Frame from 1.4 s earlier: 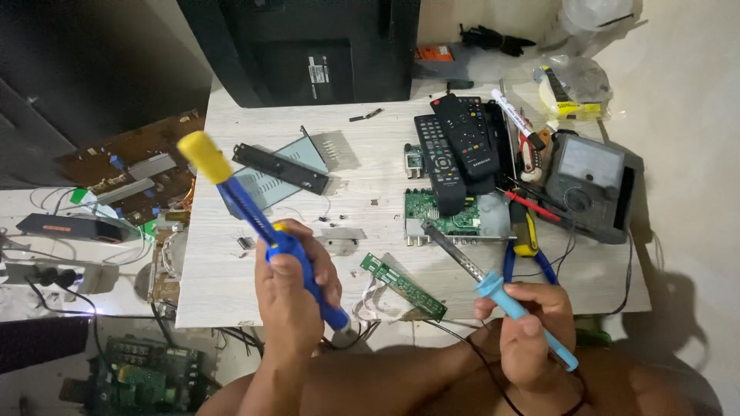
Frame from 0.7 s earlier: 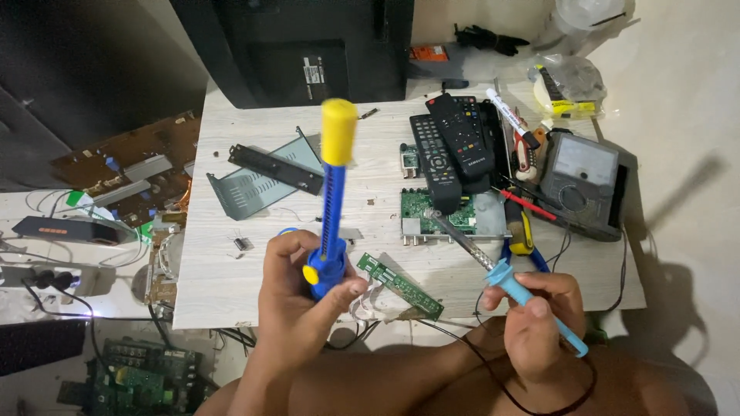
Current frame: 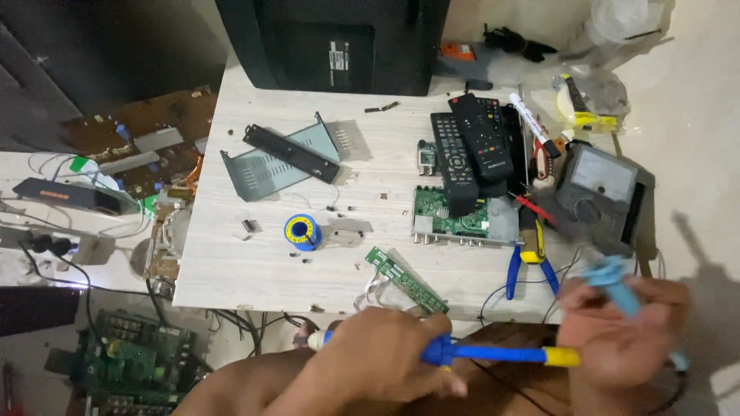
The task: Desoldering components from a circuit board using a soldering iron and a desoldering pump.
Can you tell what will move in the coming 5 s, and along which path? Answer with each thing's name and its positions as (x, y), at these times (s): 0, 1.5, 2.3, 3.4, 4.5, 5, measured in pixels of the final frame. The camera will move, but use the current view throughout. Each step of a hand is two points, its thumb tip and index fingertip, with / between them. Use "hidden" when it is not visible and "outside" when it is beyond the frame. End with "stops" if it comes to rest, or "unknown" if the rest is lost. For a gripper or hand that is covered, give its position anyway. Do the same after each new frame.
blue and yellow desoldering pump: (437, 350) (278, 224) (314, 227) (323, 226) (341, 233) (367, 249)
light blue soldering iron: (610, 280) (456, 301) (453, 302) stops
left hand: (463, 388)/(427, 344) (298, 242)/(290, 182) (353, 251)/(325, 189) (362, 253)/(335, 191) (381, 260)/(355, 199) (396, 271)/(379, 210)
right hand: (637, 312)/(634, 281) (465, 311)/(467, 298) (461, 313)/(466, 301) (459, 316)/(465, 304) (458, 313)/(462, 302) (457, 309)/(460, 299)

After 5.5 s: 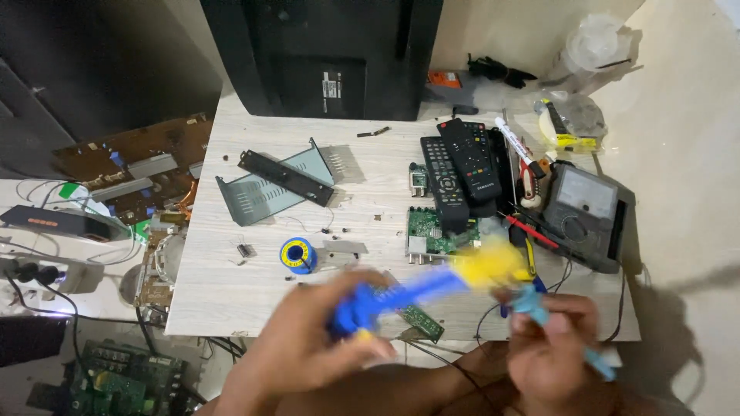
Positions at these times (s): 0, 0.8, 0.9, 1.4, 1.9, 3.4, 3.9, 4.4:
blue and yellow desoldering pump: (368, 307) (409, 327) (336, 265) (275, 214) (264, 249) stops
light blue soldering iron: (532, 305) (543, 287) (564, 281) (497, 260) (497, 315) (572, 307) (568, 305) (560, 286)
narrow green circuit board: (414, 314) (414, 314) (414, 314) (414, 314) (414, 314) (464, 314) (459, 311) (457, 297)
left hand: (393, 349)/(392, 290) (428, 400)/(395, 328) (367, 300)/(338, 262) (281, 244)/(254, 218) (355, 267)/(359, 254) (402, 325)/(409, 311) (401, 324)/(406, 295) (401, 311)/(405, 293)
right hand: (553, 319)/(548, 308) (562, 303)/(568, 287) (592, 302)/(583, 286) (513, 277)/(513, 268) (509, 334)/(510, 315) (514, 324)/(565, 328) (508, 323)/(561, 325) (503, 309)/(547, 300)

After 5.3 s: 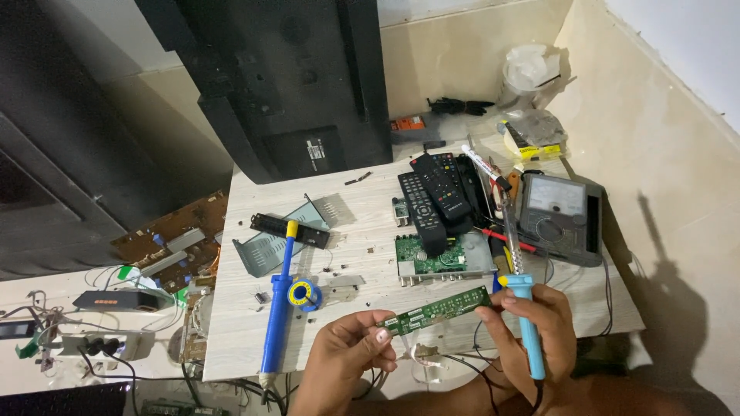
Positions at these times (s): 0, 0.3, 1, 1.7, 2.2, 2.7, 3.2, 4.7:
light blue soldering iron: (520, 288) (518, 290) (555, 305) (487, 332) (514, 341) (512, 351) (512, 354) (458, 324)
narrow green circuit board: (437, 312) (426, 309) (434, 336) (427, 319) (412, 309) (411, 314) (402, 316) (360, 301)
left hand: (385, 332)/(392, 319) (370, 333)/(379, 312) (372, 332)/(382, 317) (376, 322)/(378, 296) (358, 318)/(361, 291) (359, 318)/(366, 293) (353, 320)/(359, 293) (323, 322)/(326, 309)
right hand: (482, 318)/(509, 300) (479, 322)/(505, 306) (578, 335)/(580, 314) (509, 360)/(506, 336) (531, 334)/(493, 307) (531, 344)/(496, 338) (527, 345)/(490, 345) (471, 339)/(473, 324)

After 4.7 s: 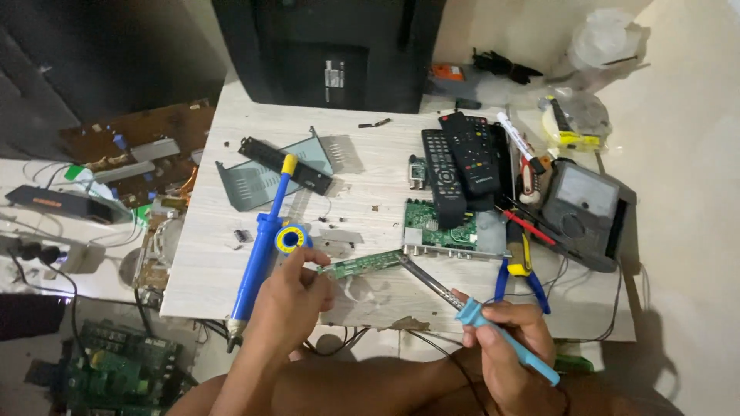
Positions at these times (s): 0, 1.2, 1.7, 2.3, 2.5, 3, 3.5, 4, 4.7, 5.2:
light blue soldering iron: (474, 314) (475, 317) (547, 316) (548, 283) (539, 275) (542, 280) (482, 303) (472, 311) (444, 320) (450, 324)
narrow green circuit board: (361, 265) (362, 278) (421, 248) (448, 273) (459, 275) (406, 258) (381, 274) (367, 282) (383, 268) (391, 265)
left hand: (323, 282)/(328, 269) (339, 302)/(325, 291) (416, 303)/(407, 286) (431, 323)/(438, 308) (436, 331)/(447, 316) (392, 295)/(375, 289) (361, 306)/(347, 295) (346, 312)/(334, 308) (352, 296)/(346, 284) (362, 299)/(355, 292)
right hand: (485, 332)/(490, 318) (486, 333)/(493, 321) (462, 371)/(536, 336) (487, 311)/(539, 302) (477, 302)/(531, 293) (489, 311)/(530, 298) (484, 331)/(497, 310) (477, 328)/(486, 312) (456, 332)/(459, 321) (463, 335)/(466, 326)

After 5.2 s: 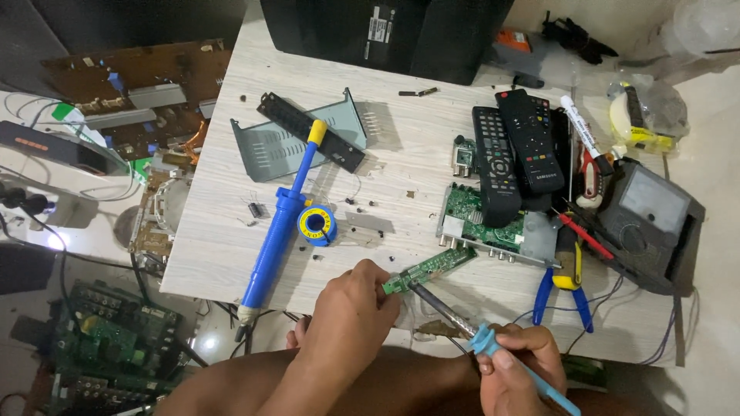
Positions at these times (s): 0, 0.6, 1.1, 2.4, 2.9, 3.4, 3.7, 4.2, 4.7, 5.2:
blue and yellow solder spool: (317, 225) (317, 225) (317, 225) (317, 225) (328, 222) (339, 257) (340, 262) (365, 275) stops
left hand: (389, 301)/(380, 292) (392, 296)/(382, 279) (393, 296)/(383, 280) (390, 304)/(376, 275) (340, 244)/(323, 209) (365, 267)/(354, 240) (374, 267)/(357, 254) (389, 284)/(372, 267) stops
right hand: (501, 356)/(505, 347) (496, 351)/(495, 339) (489, 353)/(497, 349) (485, 348)/(489, 341) (502, 350)/(509, 343) (503, 358)/(512, 351) (501, 357)/(509, 350) (491, 357)/(499, 350) (488, 355)/(494, 350) (485, 353)/(492, 344)

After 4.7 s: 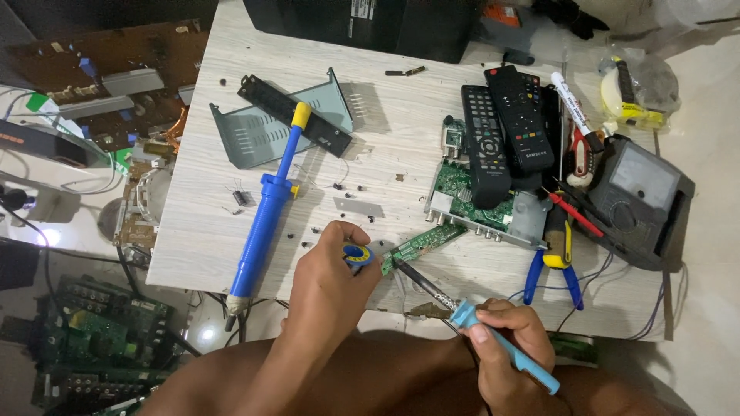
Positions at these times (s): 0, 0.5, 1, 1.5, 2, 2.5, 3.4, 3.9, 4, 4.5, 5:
blue and yellow desoldering pump: (269, 207) (269, 207) (269, 207) (269, 207) (269, 207) (269, 207) (269, 207) (269, 207) (269, 207) (269, 207) (289, 191)
light blue soldering iron: (467, 315) (465, 313) (462, 316) (462, 316) (461, 317) (456, 321) (456, 319) (478, 316) (477, 315) (483, 317) (516, 330)
blue and yellow solder spool: (356, 255) (359, 254) (363, 256) (363, 255) (353, 251) (353, 251) (354, 251) (330, 227) (328, 226) (335, 231) (334, 222)
left hand: (377, 265)/(361, 244) (377, 263)/(362, 245) (378, 266)/(363, 247) (378, 266)/(364, 245) (369, 263)/(354, 237) (367, 265)/(353, 237) (368, 265)/(356, 235) (347, 239)/(327, 211) (343, 245)/(328, 209) (344, 250)/(336, 208) (300, 214)/(271, 186)
right hand: (478, 331)/(484, 325) (475, 329)/(482, 320) (470, 331)/(477, 324) (470, 334)/(476, 325) (469, 334)/(475, 326) (466, 334)/(469, 326) (464, 334)/(468, 327) (488, 334)/(494, 323) (485, 332)/(493, 323) (491, 336)/(495, 325) (522, 348)/(530, 340)

